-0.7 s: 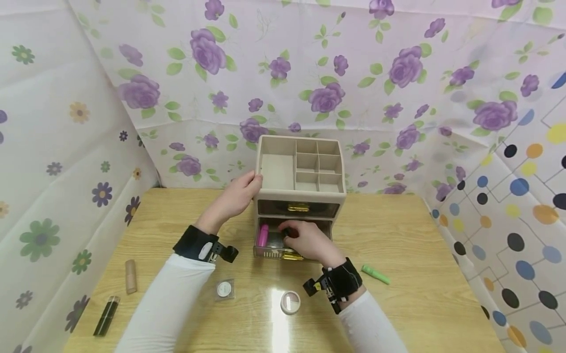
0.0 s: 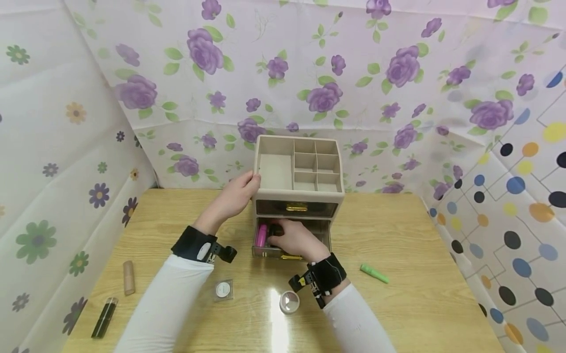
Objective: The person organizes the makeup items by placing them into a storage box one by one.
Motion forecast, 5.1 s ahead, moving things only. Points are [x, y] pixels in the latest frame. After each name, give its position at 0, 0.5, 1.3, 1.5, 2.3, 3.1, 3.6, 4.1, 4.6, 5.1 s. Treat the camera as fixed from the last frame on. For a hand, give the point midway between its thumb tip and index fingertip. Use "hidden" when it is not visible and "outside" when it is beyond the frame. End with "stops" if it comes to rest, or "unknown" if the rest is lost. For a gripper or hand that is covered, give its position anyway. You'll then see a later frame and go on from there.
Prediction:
right hand: [266, 228] [264, 228] [269, 228] [277, 228] [354, 240] [363, 271] [365, 271] [365, 268] [368, 263] [370, 257]

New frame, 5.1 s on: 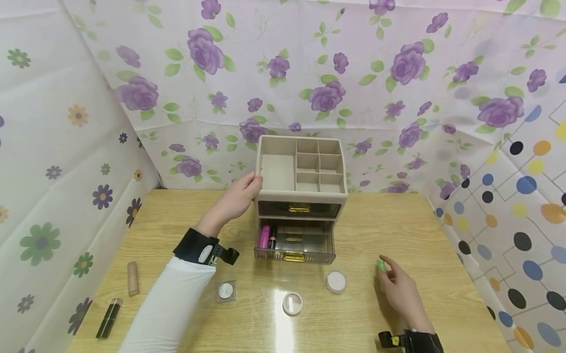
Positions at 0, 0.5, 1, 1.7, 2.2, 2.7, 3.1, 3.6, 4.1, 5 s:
green makeup tube: [382, 267] [372, 261] [327, 239] [291, 233] [290, 233] [282, 235] stops
right hand: [374, 259] [363, 245] [318, 228] [284, 229] [283, 231] [277, 229] [277, 231] [276, 229] [278, 227] [295, 223]

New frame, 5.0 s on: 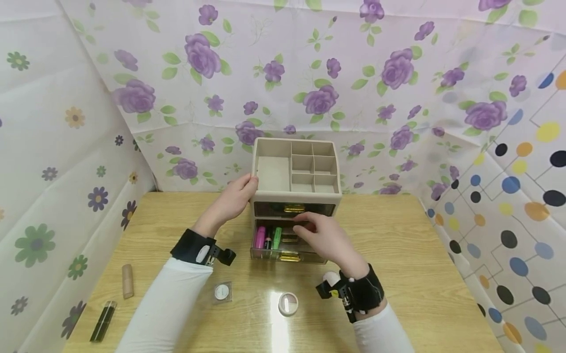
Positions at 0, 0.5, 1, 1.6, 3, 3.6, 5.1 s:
beige makeup tube: [127, 281] [127, 281] [127, 281] [127, 281] [127, 281] hidden [133, 268]
left hand: [257, 182] [258, 181] [258, 180] [254, 184] [224, 202] [139, 247] [130, 265]
right hand: [290, 223] [333, 189] [331, 186] stops

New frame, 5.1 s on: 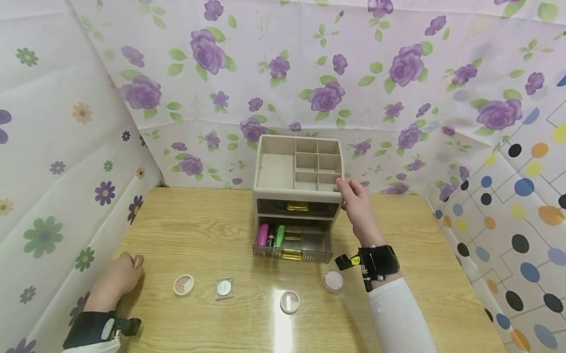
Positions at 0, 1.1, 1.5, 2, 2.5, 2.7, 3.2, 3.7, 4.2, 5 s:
beige makeup tube: [138, 262] [228, 229] [278, 222] [298, 223] [297, 230] [295, 232] hidden hidden hidden [291, 238]
left hand: [135, 259] [229, 228] [278, 224] [295, 229] [289, 236] [289, 236] [290, 239] [289, 239] [290, 238] [290, 228]

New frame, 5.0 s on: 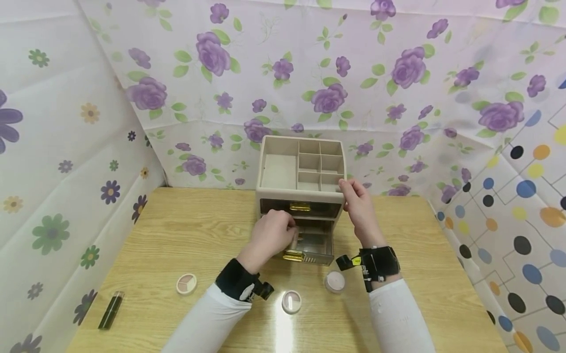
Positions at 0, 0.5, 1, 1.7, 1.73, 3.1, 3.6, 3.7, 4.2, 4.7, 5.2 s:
black lipstick with gold band: [111, 310] [111, 310] [111, 310] hidden hidden hidden hidden hidden [118, 297] [139, 287] [158, 273]
left hand: [292, 228] [283, 222] [252, 229] [162, 268] [158, 269] unknown

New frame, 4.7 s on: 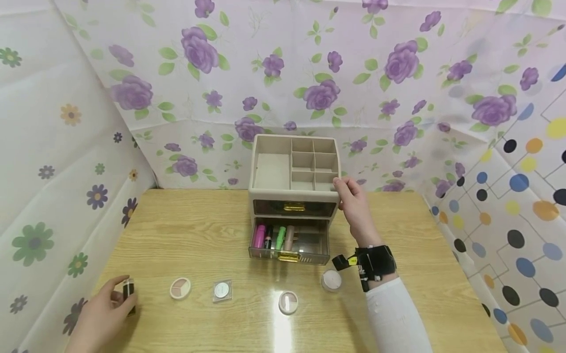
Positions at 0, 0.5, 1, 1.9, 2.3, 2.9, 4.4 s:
black lipstick with gold band: [129, 294] [149, 280] [194, 261] [274, 230] [296, 230] [307, 229] hidden
left hand: [133, 280] [154, 265] [198, 248] [277, 228] [298, 224] [308, 226] [302, 241]

